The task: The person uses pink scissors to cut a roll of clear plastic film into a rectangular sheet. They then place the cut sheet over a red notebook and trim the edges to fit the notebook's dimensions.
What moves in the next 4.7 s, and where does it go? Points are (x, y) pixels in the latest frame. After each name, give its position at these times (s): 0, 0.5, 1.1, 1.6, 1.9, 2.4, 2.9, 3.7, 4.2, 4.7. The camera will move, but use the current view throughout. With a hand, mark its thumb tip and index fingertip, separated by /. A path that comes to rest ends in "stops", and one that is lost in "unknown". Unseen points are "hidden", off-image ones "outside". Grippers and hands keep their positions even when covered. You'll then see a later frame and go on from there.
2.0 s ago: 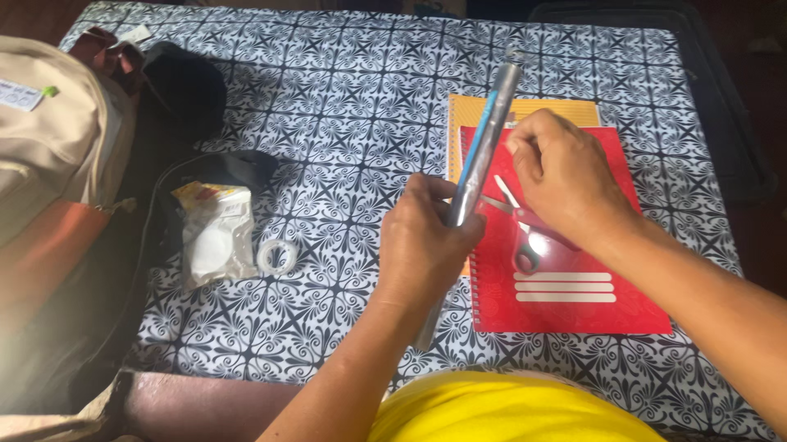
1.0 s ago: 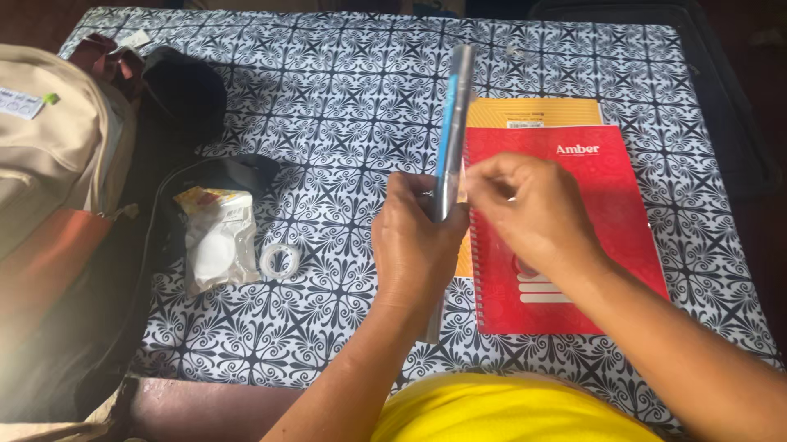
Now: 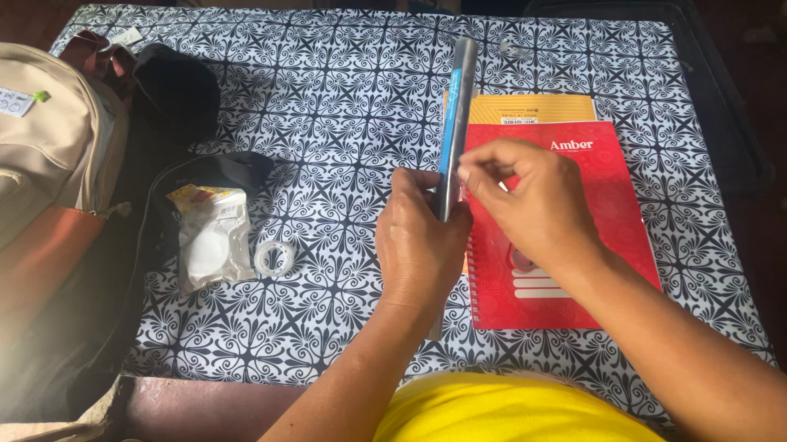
roll of clear plastic film: (450, 190) (453, 193) (462, 184) (460, 169) (466, 164) (460, 165) (437, 184) (383, 202) (364, 192) (338, 185)
clear plastic sheet: hidden hidden hidden hidden hidden hidden (481, 200) (469, 187) (496, 176) (488, 179)
blue and white paper label: (449, 141) (458, 143) (461, 134) (452, 118) (452, 118) (452, 117) (429, 144) (377, 182) (357, 167) (336, 169)
left hand: (461, 202)/(432, 186) (463, 204)/(440, 188) (476, 199)/(442, 188) (487, 177)/(452, 170) (482, 173)/(456, 159) (486, 191)/(436, 156) (451, 176)/(444, 166) (403, 170)/(373, 167) (377, 167)/(358, 158) (343, 163)/(320, 150)
right hand: (466, 173)/(467, 162) (465, 179)/(476, 178) (502, 163)/(501, 145) (505, 147)/(491, 154) (524, 142)/(506, 147) (483, 161)/(482, 151) (504, 154)/(514, 139) (515, 160)/(520, 149) (561, 137)/(570, 128) (548, 162)/(556, 154)

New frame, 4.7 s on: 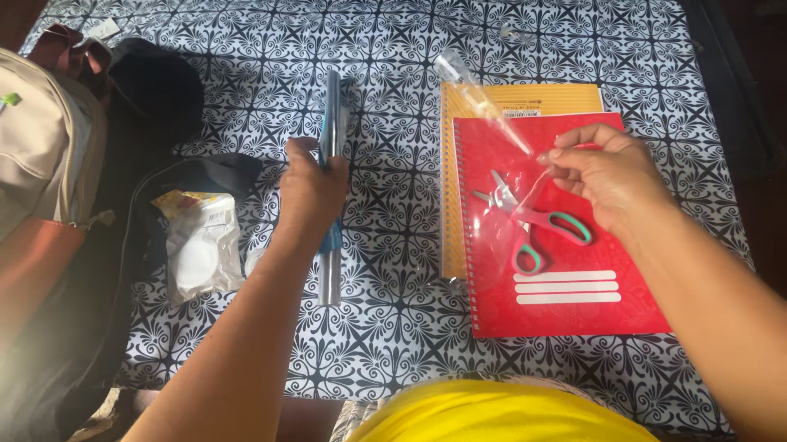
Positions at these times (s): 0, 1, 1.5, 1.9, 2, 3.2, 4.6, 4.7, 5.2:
roll of clear plastic film: (331, 188) (384, 185) stops
clear plastic sheet: (492, 172) (497, 164) (492, 171) (467, 184) (463, 183) (504, 201) (511, 178) (516, 181) (523, 183)
blue and white paper label: (327, 172) (287, 168) stops
pink scissors: (529, 219) (529, 219) (529, 219) (536, 235) (542, 235) (615, 264) (681, 211) (671, 211) (672, 214)
left hand: (337, 158)/(312, 145) (415, 184)/(413, 133) (472, 164)/(470, 154) (488, 180)/(490, 164) (485, 169)/(482, 154) (578, 249)/(561, 200) (599, 187)/(600, 155) (609, 187)/(614, 138) (655, 223)/(596, 126)
right hand: (556, 153)/(565, 144) (616, 166)/(617, 172) (545, 244)/(558, 235) (520, 278)/(537, 240) (522, 261)/(556, 247) (605, 297)/(622, 285) (679, 232)/(686, 221) (675, 242)/(673, 235) (638, 148)/(631, 155)

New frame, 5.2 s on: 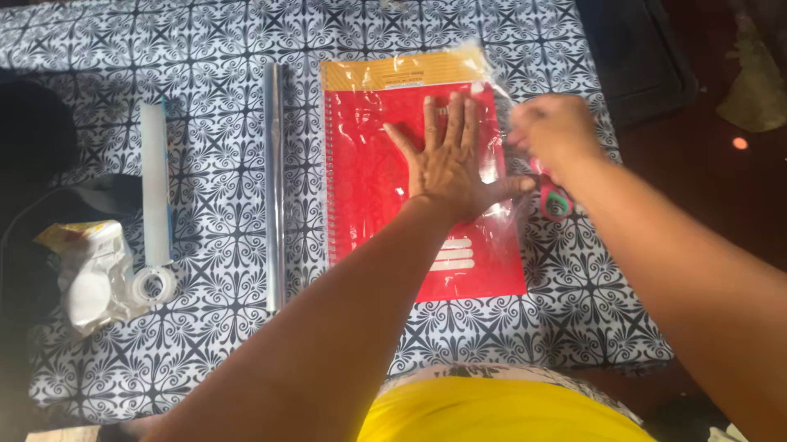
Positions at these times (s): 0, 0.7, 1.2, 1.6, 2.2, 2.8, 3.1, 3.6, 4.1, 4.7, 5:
clear plastic sheet: (421, 166) (417, 172) (422, 177) (385, 206) (376, 211) (414, 199) (409, 190) stops
pink scissors: (546, 184) (546, 184) (546, 184) (544, 184) (552, 199) stops
left hand: (530, 191)/(467, 101) (567, 241)/(531, 173) (574, 266)/(565, 206) (371, 276)/(310, 231) (380, 276)/(383, 245) (467, 230)/(469, 172) (461, 127)/(467, 92) (456, 154)/(457, 110) (477, 173)/(478, 118) (491, 213)/(486, 146) (489, 233)/(482, 159)
right hand: (519, 115)/(517, 122) (497, 73)/(499, 92) (588, 117)/(589, 118) (565, 209)/(566, 190) (557, 238)/(567, 205) (472, 262)/(475, 212) (462, 279)/(475, 237) (491, 249)/(499, 241) (488, 272)/(513, 243) (495, 289)/(522, 250) (503, 279)/(517, 258)

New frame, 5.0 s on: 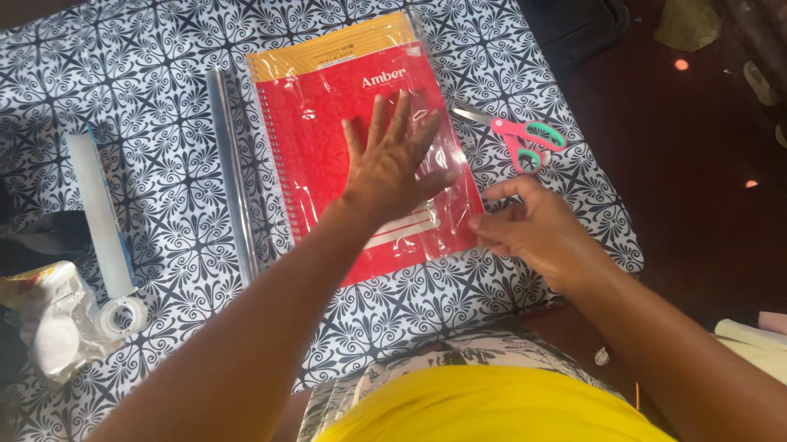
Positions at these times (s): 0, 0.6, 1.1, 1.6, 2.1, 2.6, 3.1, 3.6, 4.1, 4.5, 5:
clear plastic sheet: (368, 150) (361, 162) (363, 162) (361, 154) (363, 149) (348, 155) (337, 156) (339, 182) (334, 184) (340, 181) (339, 179)
pink scissors: (510, 130) (510, 130) (519, 130) (514, 129) (527, 137) (543, 142) (507, 273) (410, 374) (428, 343) (440, 328) (442, 331)
left hand: (456, 181)/(437, 107) (431, 191)/(396, 133) (407, 190)/(425, 157) (418, 202)/(364, 111) (420, 193)/(423, 144) (401, 222)/(381, 161) (396, 205)/(381, 151) (388, 240)/(385, 183) (391, 244)/(380, 179) (406, 247)/(382, 175) (409, 249)/(382, 176)
right hand: (476, 222)/(488, 200) (465, 211)/(473, 196) (526, 154)/(526, 138) (532, 152)/(540, 126) (539, 171)/(542, 147) (543, 185)/(550, 147) (502, 307)/(490, 261) (433, 376)/(406, 357) (446, 351)/(425, 332) (457, 340)/(434, 327) (447, 351)/(437, 334)

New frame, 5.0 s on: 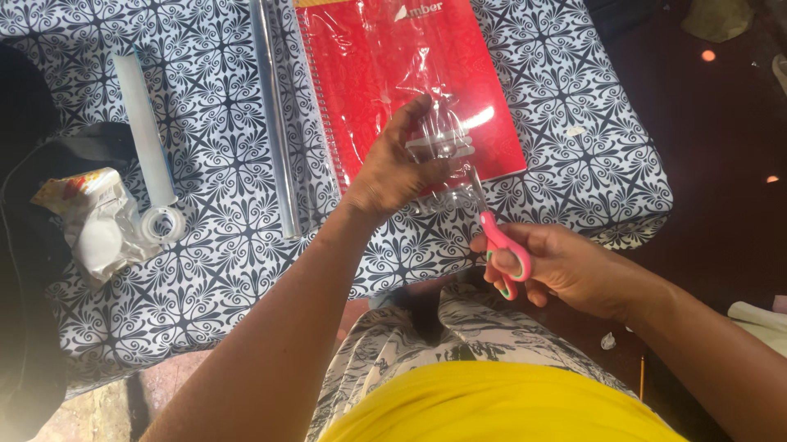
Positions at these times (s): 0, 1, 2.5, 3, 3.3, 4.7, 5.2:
clear plastic sheet: (391, 96) (390, 98) (383, 90) (375, 87) (374, 85) (364, 86) (359, 88)
pink scissors: (492, 230) (493, 218) (484, 199) (472, 182) (470, 168) (453, 131) (445, 126)
left hand: (456, 164)/(429, 100) (462, 179)/(427, 101) (452, 168)/(415, 98) (447, 166)/(408, 94) (445, 166)/(407, 93) (438, 168)/(401, 94) (437, 170)/(399, 94)
right hand: (493, 253)/(475, 252) (489, 237)/(499, 226) (492, 218)/(479, 203) (479, 199)/(474, 191) (474, 190)/(472, 175) (449, 140)/(453, 140) (439, 141)/(448, 131)

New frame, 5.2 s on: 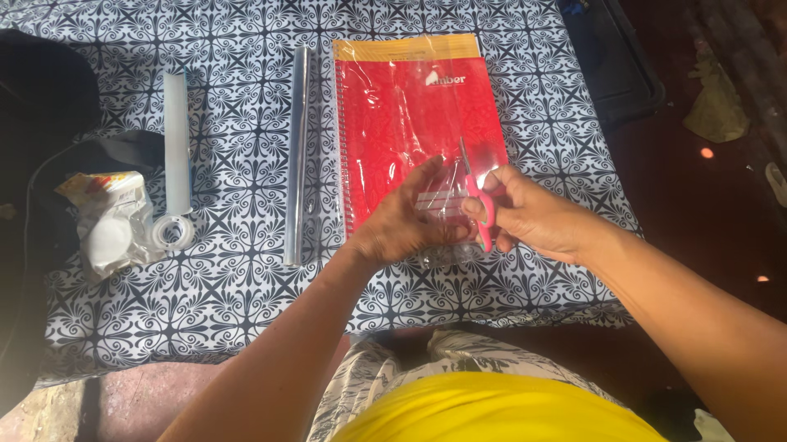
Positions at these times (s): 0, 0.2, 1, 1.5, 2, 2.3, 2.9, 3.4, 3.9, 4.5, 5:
pink scissors: (476, 193) (476, 191) (471, 170) (468, 158) (466, 149) (467, 146) (462, 134) (463, 122) (460, 115) (453, 111) (447, 87)
left hand: (463, 231)/(437, 157) (462, 232)/(436, 156) (461, 232)/(436, 155) (462, 234)/(438, 155) (463, 235)/(432, 157) (467, 236)/(434, 158) (469, 240)/(438, 161) (472, 242)/(446, 162) (467, 214)/(435, 162) (450, 212)/(413, 145) (451, 217)/(413, 149)
right hand: (469, 205)/(477, 197) (470, 206)/(479, 195) (463, 187)/(477, 176) (462, 174)/(474, 164) (460, 164)/(472, 156) (463, 164)/(474, 152) (462, 150)/(473, 140) (472, 136)/(470, 125) (469, 131)/(468, 123) (458, 126)/(463, 116) (452, 98)/(454, 95)

